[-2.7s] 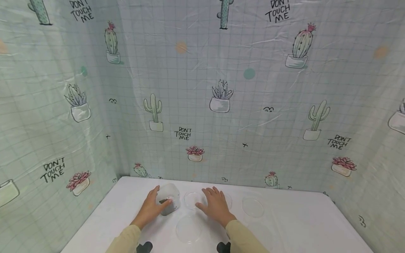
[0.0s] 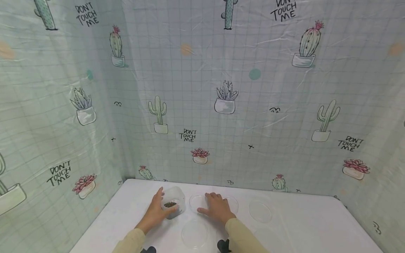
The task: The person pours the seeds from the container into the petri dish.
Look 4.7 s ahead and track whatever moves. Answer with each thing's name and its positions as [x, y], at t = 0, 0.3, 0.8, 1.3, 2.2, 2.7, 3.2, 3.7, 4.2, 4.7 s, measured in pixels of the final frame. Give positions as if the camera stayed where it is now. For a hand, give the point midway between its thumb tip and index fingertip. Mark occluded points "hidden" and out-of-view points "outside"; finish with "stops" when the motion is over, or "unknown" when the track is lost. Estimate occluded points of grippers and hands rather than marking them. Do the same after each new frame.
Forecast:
clear plastic seed cup: [173, 202] [173, 202] [172, 199] [175, 196] [178, 193] [178, 192] [179, 192] [181, 192] [183, 193] [186, 193]
left hand: [167, 198] [167, 201] [167, 199] [169, 197] [172, 193] [172, 192] [174, 192] [176, 191] [179, 191] [181, 190]

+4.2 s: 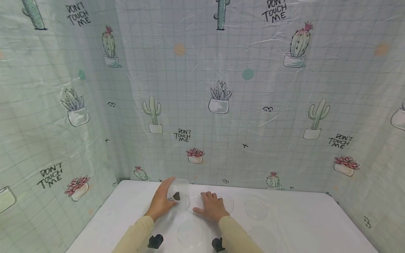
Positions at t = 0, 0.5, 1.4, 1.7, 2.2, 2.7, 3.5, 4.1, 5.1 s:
clear plastic seed cup: [178, 193] [181, 193] [185, 192] [186, 191] [187, 192] [188, 191] [190, 192] [190, 192] [193, 190]
left hand: [174, 191] [176, 190] [179, 188] [180, 188] [182, 188] [184, 188] [186, 187] [187, 188] [191, 186]

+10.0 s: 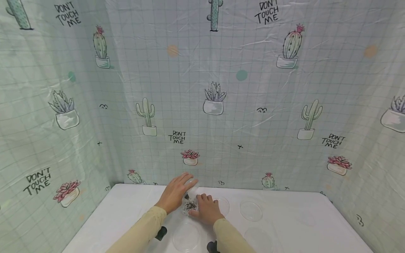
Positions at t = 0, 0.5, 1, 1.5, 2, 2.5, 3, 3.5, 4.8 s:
clear plastic seed cup: [189, 192] [189, 192] [189, 192] [187, 191] [183, 189] [177, 191] [172, 193] [167, 195] [162, 201]
right hand: [192, 207] [191, 206] [191, 207] [191, 207] [191, 205] [192, 206] [191, 207] [191, 208] [186, 215]

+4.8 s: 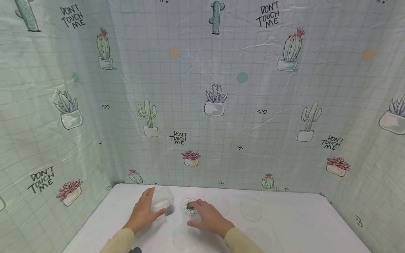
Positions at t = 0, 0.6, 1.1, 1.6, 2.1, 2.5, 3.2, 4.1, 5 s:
clear petri dish lid: [186, 238] [186, 238] [186, 238] [186, 238] [186, 238] [186, 238] [187, 235] [189, 228] [191, 223]
left hand: [158, 199] [164, 194] stops
right hand: [187, 215] [185, 226] [185, 233] [185, 239] [185, 241] [184, 240] [186, 236] [187, 228] [188, 224]

